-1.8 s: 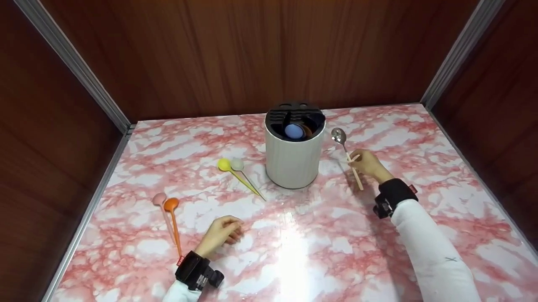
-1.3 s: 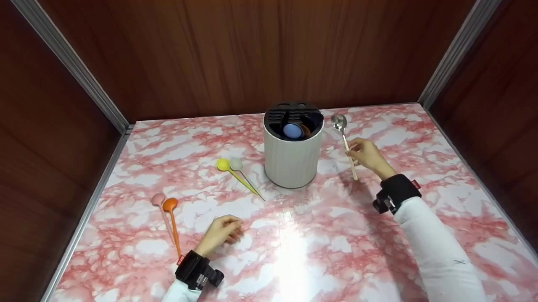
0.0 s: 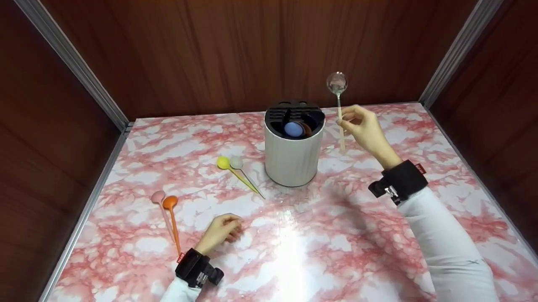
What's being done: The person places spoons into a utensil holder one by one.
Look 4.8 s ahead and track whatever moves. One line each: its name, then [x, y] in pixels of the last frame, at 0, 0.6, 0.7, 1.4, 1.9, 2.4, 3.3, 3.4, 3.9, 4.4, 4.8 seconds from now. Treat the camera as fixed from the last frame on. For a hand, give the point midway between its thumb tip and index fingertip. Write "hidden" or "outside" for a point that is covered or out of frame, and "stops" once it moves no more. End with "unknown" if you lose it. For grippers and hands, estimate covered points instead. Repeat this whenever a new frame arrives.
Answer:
metal spoon with beige handle: [340, 112] [332, 96] [331, 94] [321, 87] [315, 89] [313, 98] hidden hidden hidden hidden hidden
right hand: [342, 116] [334, 104] [333, 102] [323, 94] [319, 96] [318, 102] [327, 105] [329, 106] [335, 115] [342, 129] [342, 143]

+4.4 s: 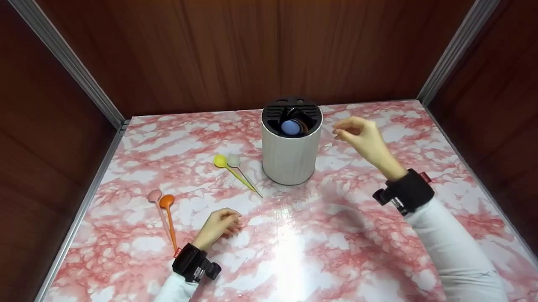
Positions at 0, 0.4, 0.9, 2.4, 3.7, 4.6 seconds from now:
left hand: [244, 212] [244, 213] [242, 212] [196, 203] [173, 209] [174, 208]
right hand: [340, 127] [339, 142] [334, 161] [344, 187] [347, 193] [348, 196]

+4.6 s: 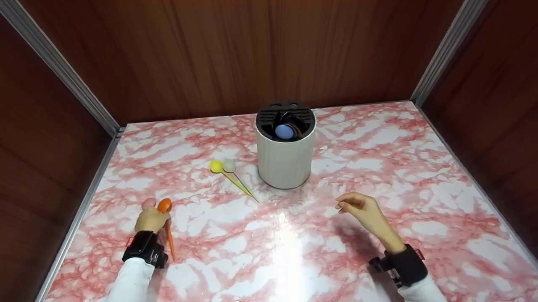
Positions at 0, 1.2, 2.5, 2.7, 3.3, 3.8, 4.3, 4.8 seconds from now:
orange plastic spoon: [168, 229] [197, 205] [230, 199] [234, 200] [250, 199] [263, 201] [267, 202] [273, 204]
left hand: [170, 214] [199, 189] [229, 186] [233, 187] [248, 187] [260, 188] [266, 189] [272, 191]
right hand: [344, 199] [341, 199] [334, 201] [333, 203] [323, 203] [303, 209] [292, 212] [290, 215]

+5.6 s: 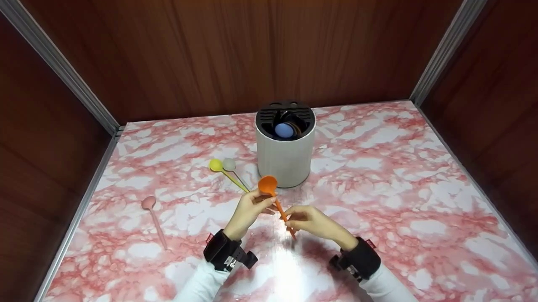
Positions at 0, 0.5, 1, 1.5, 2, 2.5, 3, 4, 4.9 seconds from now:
orange plastic spoon: [280, 207] [286, 203] [301, 183] [321, 149] [324, 116] [322, 99] [316, 87] [304, 112] [301, 118]
left hand: [281, 195] [268, 197] [261, 201] [254, 203] [252, 207] [249, 208] [248, 209] [241, 209] [227, 207]
right hand: [288, 219] [294, 214] [305, 195] [323, 162] [326, 132] [324, 113] [316, 102] [310, 115] [321, 134]

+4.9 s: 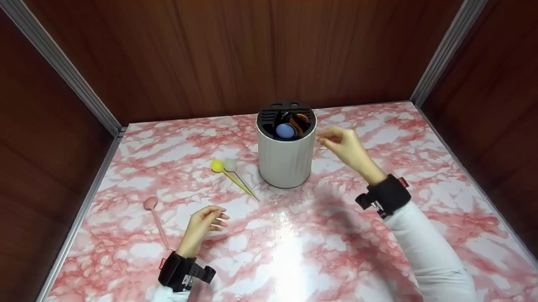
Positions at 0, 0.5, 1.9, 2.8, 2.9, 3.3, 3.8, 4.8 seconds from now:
left hand: [228, 207] [226, 208] [182, 201] [162, 206] [162, 207] [165, 209] [163, 216] [160, 212]
right hand: [322, 135] [324, 159] [336, 201] [344, 211] [344, 212] [345, 214] stops

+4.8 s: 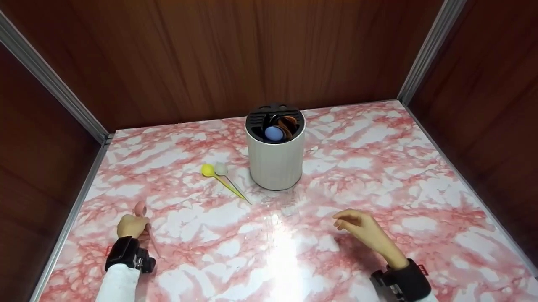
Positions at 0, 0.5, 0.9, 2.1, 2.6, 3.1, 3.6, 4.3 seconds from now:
pink plastic spoon: [149, 230] [150, 224] [159, 212] [198, 195] [223, 196] [245, 202] [255, 202] [266, 202]
left hand: [150, 219] [154, 213] [161, 202] [203, 185] [229, 186] [251, 189] [261, 190] [269, 194]
right hand: [339, 217] [338, 217] [338, 217] [329, 214] [319, 211] [299, 207] [283, 208] [278, 209]

